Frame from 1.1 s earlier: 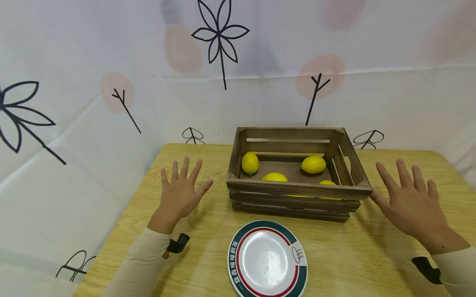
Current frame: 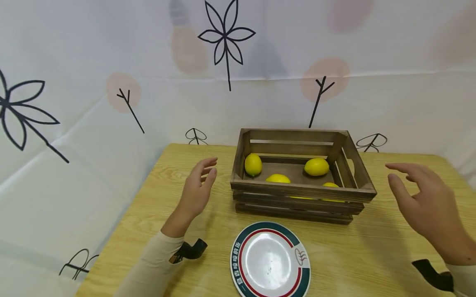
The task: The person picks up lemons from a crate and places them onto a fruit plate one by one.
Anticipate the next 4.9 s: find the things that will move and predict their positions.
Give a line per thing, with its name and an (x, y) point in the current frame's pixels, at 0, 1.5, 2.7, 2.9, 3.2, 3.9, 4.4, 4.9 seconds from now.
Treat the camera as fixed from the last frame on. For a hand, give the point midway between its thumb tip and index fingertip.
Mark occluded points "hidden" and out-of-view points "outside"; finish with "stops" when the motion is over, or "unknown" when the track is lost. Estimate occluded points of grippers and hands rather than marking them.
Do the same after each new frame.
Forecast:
left hand: (224, 164) (245, 166) (239, 166) (238, 163) (239, 159) (236, 168) (239, 172) (239, 176)
right hand: (398, 170) (331, 153) (306, 158) (304, 155) (306, 147) (302, 154) (298, 158) (300, 164)

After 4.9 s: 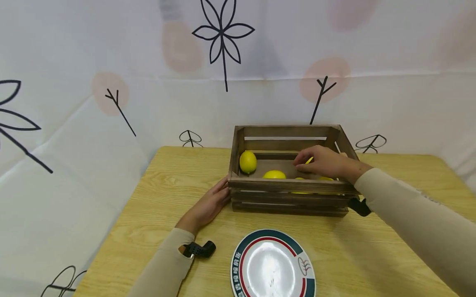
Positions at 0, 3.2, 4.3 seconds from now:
yellow lemon: (300, 188) (295, 183) (292, 175)
right hand: (301, 168) (299, 179) (295, 175)

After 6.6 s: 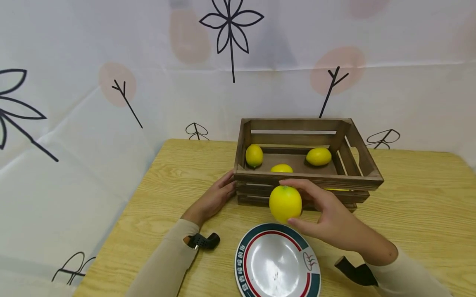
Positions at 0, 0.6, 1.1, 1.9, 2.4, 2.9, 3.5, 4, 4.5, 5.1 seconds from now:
yellow lemon: (286, 205) (279, 214) (272, 230) (276, 238) (275, 239) (251, 247) stops
right hand: (291, 201) (284, 214) (276, 230) (275, 238) (275, 236) (286, 225) (303, 192) (317, 170) (323, 142) (309, 130)

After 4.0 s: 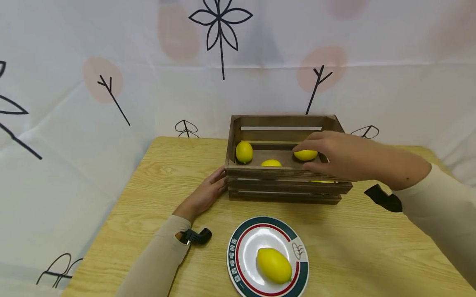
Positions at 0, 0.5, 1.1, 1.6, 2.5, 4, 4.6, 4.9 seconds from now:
right hand: (305, 163) (310, 137) (297, 126) (288, 130) (262, 137) (247, 149) (250, 160) (251, 155)

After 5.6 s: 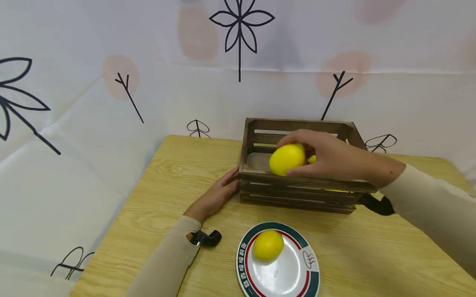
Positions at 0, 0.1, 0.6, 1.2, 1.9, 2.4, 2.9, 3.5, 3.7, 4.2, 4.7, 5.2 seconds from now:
yellow lemon: (288, 160) (292, 177) (299, 253) (295, 259) (299, 255) stops
yellow lemon: (283, 171) (283, 171) (283, 171) (283, 171) (283, 171) (283, 171) (283, 171) (283, 171) (283, 171) (282, 171) (283, 164) (288, 149)
right hand: (289, 162) (293, 178) (301, 257) (296, 263) (304, 253) (312, 185) (298, 136) (281, 157) (281, 166) (283, 174) (284, 165) (290, 151)

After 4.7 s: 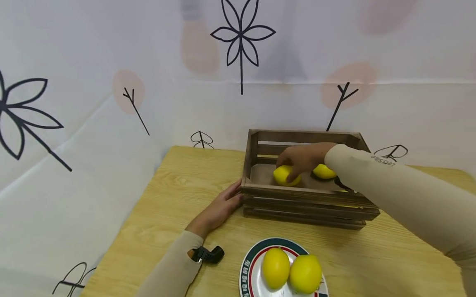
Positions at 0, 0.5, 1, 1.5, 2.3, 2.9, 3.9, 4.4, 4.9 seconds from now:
yellow lemon: (286, 176) (290, 162) (290, 237) (288, 251) (285, 259) stops
yellow lemon: (324, 171) (324, 171) (324, 171) (324, 171) (324, 171) (324, 171) (313, 175) (297, 162) (288, 206)
right hand: (288, 176) (293, 163) (293, 235) (290, 254) (306, 177) (319, 161) (313, 175) (300, 164) (294, 207)

